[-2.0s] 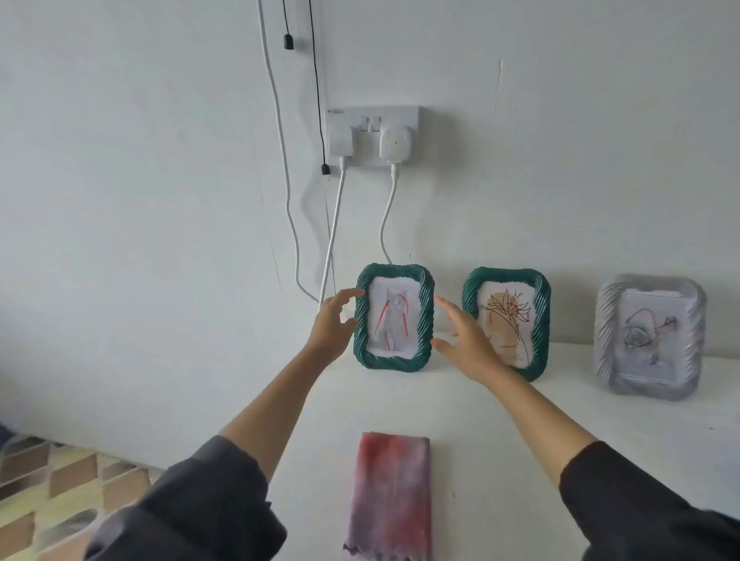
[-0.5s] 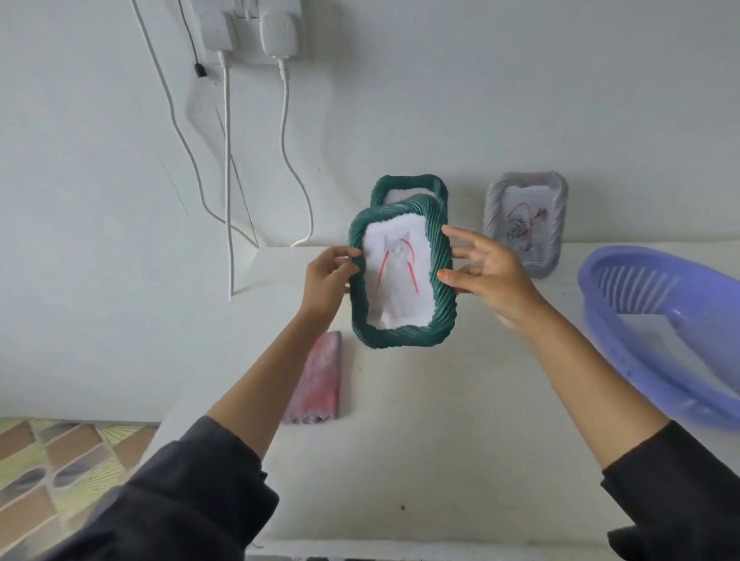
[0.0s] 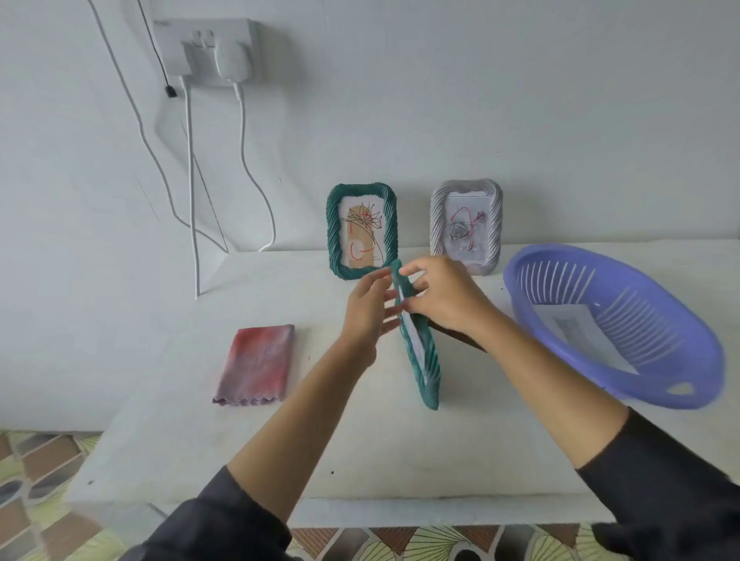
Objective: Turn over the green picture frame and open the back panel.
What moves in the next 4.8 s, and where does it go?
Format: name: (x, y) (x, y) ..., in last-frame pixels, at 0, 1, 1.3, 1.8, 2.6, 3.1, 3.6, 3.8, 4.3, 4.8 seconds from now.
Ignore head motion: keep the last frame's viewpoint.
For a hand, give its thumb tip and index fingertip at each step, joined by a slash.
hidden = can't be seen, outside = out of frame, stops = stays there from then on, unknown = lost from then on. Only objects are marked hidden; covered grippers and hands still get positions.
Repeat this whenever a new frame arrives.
green picture frame: (416, 335) (407, 362) stops
left hand: (386, 279)/(396, 273) (358, 336)/(357, 319) (366, 315)/(372, 313) (373, 313)/(374, 317) (373, 309)/(374, 313) (373, 346)/(374, 344) (387, 418)/(388, 394) (387, 418)/(390, 398) (388, 406)/(392, 389) (369, 356)/(374, 357)
right hand: (401, 303)/(395, 269) (411, 370)/(409, 350) (434, 316)/(425, 308) (429, 319)/(425, 320) (429, 315)/(425, 317) (442, 356)/(437, 353) (445, 421)/(444, 396) (443, 419)/(443, 398) (445, 418)/(444, 401) (439, 360)/(438, 343)

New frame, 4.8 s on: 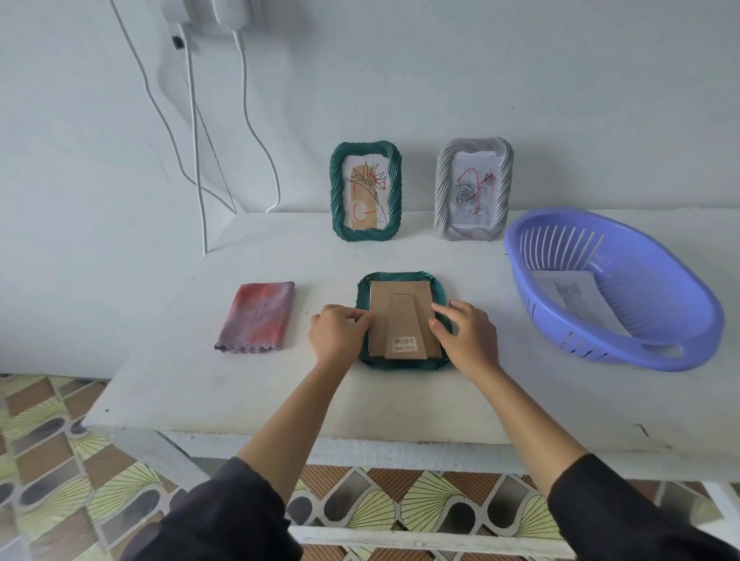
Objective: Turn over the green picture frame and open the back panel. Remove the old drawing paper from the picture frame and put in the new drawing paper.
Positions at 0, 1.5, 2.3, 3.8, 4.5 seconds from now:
brown cardboard back panel: (402, 319) (384, 294) (324, 313) stops
old white drawing paper: hidden (404, 328) (404, 328) (458, 293) (519, 314)
left hand: (364, 313)/(370, 315) (352, 299)/(356, 282) (294, 319)/(307, 307) (430, 298)/(425, 284) (509, 311)/(502, 312)
right hand: (433, 320)/(433, 304) (433, 320)/(429, 302) (432, 321)/(429, 303) (520, 307)/(532, 267) (551, 309)/(544, 273)

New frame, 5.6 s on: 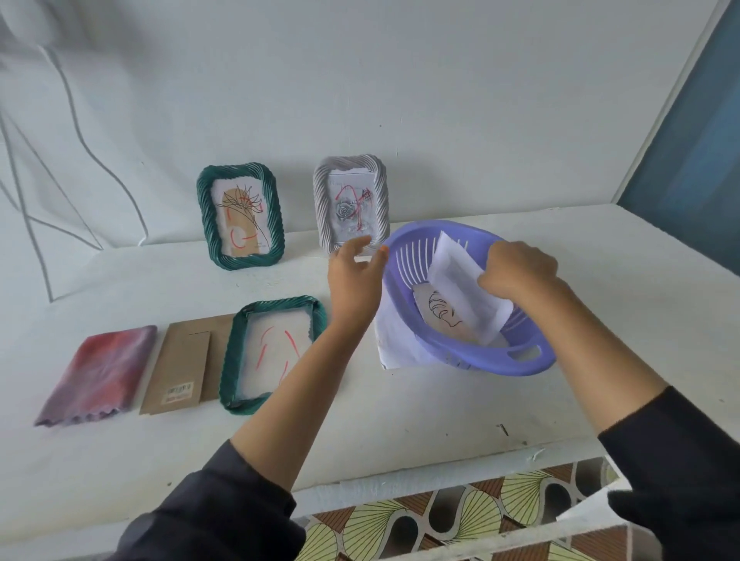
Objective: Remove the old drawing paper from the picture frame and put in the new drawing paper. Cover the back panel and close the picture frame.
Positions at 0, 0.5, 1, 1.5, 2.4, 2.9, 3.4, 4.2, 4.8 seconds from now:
brown cardboard back panel: (188, 363) (188, 363) (188, 363) (188, 363) (197, 359) (197, 362) (223, 319) (285, 344) (286, 348)
new drawing paper with grey cat sketch: (466, 289) (286, 302) (229, 365) (210, 365) (122, 389) stops
left hand: (383, 242)/(374, 236) (290, 286)/(286, 293) (241, 345)/(234, 326) (249, 354)/(246, 338) (196, 354)/(159, 340) (200, 360)/(163, 332) (213, 314)/(193, 288) (282, 333)/(257, 325) (278, 337)/(255, 353)
right hand: (498, 272)/(495, 275) (322, 268)/(341, 268) (308, 340)/(312, 329) (307, 343)/(310, 330) (308, 342)/(310, 326) (305, 346)/(308, 327) (299, 320)/(305, 305) (303, 334)/(307, 319) (303, 338)/(309, 320)

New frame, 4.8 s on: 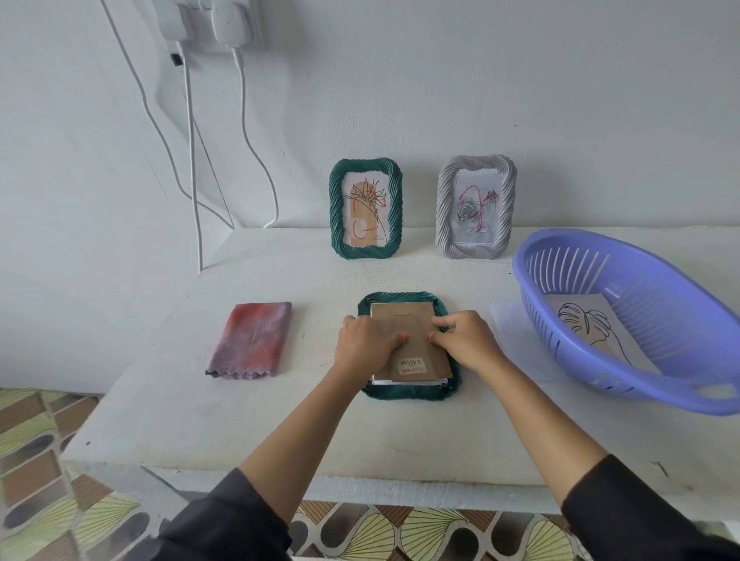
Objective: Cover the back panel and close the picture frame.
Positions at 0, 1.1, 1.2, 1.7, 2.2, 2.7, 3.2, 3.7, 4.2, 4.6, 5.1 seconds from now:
left hand: (405, 330)/(378, 341) (402, 333)/(373, 339) (392, 326)/(374, 346) (350, 352)/(368, 348) (360, 357)/(365, 350) (366, 386)/(371, 366) (369, 376)/(371, 374) (368, 374)/(367, 374) (367, 376)/(369, 369) (355, 311)/(363, 314) (377, 295)/(381, 286)
right hand: (430, 334)/(432, 317) (435, 310)/(434, 316) (440, 315)/(436, 318) (435, 360)/(455, 357) (430, 360)/(437, 352) (436, 395)/(431, 377) (433, 388)/(435, 387) (436, 386)/(440, 391) (434, 386)/(436, 388) (445, 316)/(439, 308) (429, 301)/(432, 294)

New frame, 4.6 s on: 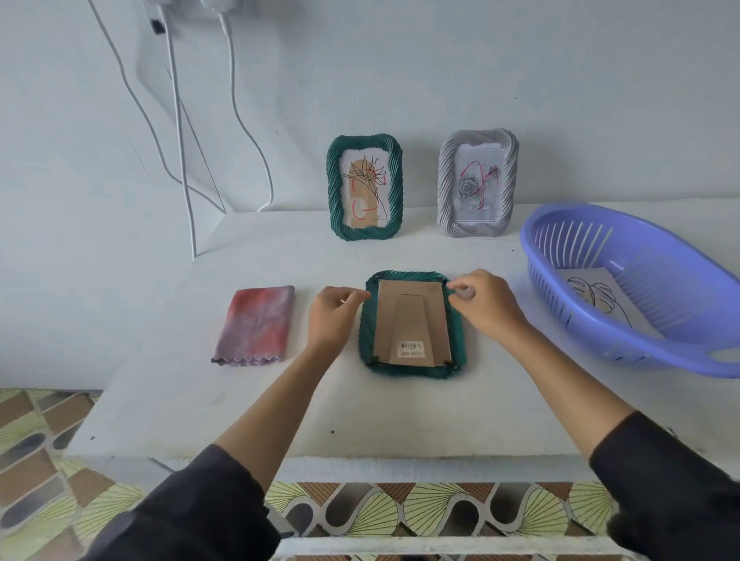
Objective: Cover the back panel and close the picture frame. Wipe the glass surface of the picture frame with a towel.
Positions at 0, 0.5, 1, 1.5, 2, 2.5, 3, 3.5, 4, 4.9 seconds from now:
green picture frame: (412, 324) (410, 330) (411, 329) (413, 326) (416, 326) (422, 291) (381, 307) (394, 324) stops
brown cardboard back panel: (412, 323) (412, 323) (412, 323) (412, 323) (412, 323) (420, 291) hidden hidden hidden hidden
new drawing paper with grey cat sketch: hidden hidden hidden hidden hidden hidden (380, 304) (393, 318) stops
pink and purple towel: (254, 325) (254, 325) (254, 325) (254, 325) (254, 325) (254, 325) (254, 325) (254, 325) (252, 326) (379, 305)
left hand: (363, 293)/(371, 296) (382, 276)/(386, 267) (383, 276)/(386, 272) (364, 286)/(371, 277) (364, 316)/(372, 310) (394, 253)/(398, 242) (353, 289)/(342, 266) (360, 317)/(351, 292) (299, 294)/(258, 277) (382, 245)/(371, 256)
right hand: (454, 294)/(447, 287) (436, 280)/(437, 273) (437, 279)/(437, 283) (472, 287)/(464, 272) (461, 327)/(450, 310) (432, 245)/(427, 234) (418, 293)/(423, 276) (427, 313)/(433, 286) (427, 312)/(432, 286) (367, 261)/(355, 270)

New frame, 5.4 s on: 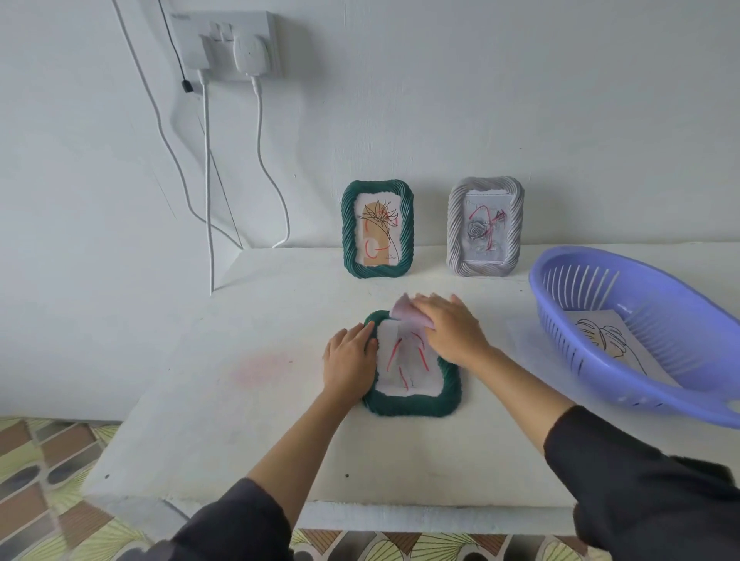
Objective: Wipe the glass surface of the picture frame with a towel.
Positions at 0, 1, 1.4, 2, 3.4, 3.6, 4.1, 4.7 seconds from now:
green picture frame: (410, 363) (410, 363) (409, 363) (410, 363) (409, 362) (409, 362) (409, 362) (396, 354)
new drawing paper with grey cat sketch: (408, 359) (408, 359) (408, 359) (408, 359) (408, 359) (408, 359) (408, 359) (395, 347)
pink and purple towel: (413, 312) (430, 366) (437, 379) (437, 381) (284, 355) (281, 357) stops
left hand: (371, 336)/(371, 317) (371, 339)/(369, 319) (371, 338)/(370, 318) (371, 337)/(371, 319) (279, 312)/(256, 293) (307, 330)/(301, 315) (361, 341)/(346, 339) (366, 349)/(352, 339)
right hand: (432, 319)/(411, 296) (460, 356)/(416, 355) (459, 375)/(413, 368) (461, 374)/(414, 370) (450, 344)/(451, 329) (448, 345)/(448, 328) (444, 349)/(447, 330) (427, 350)/(425, 336)

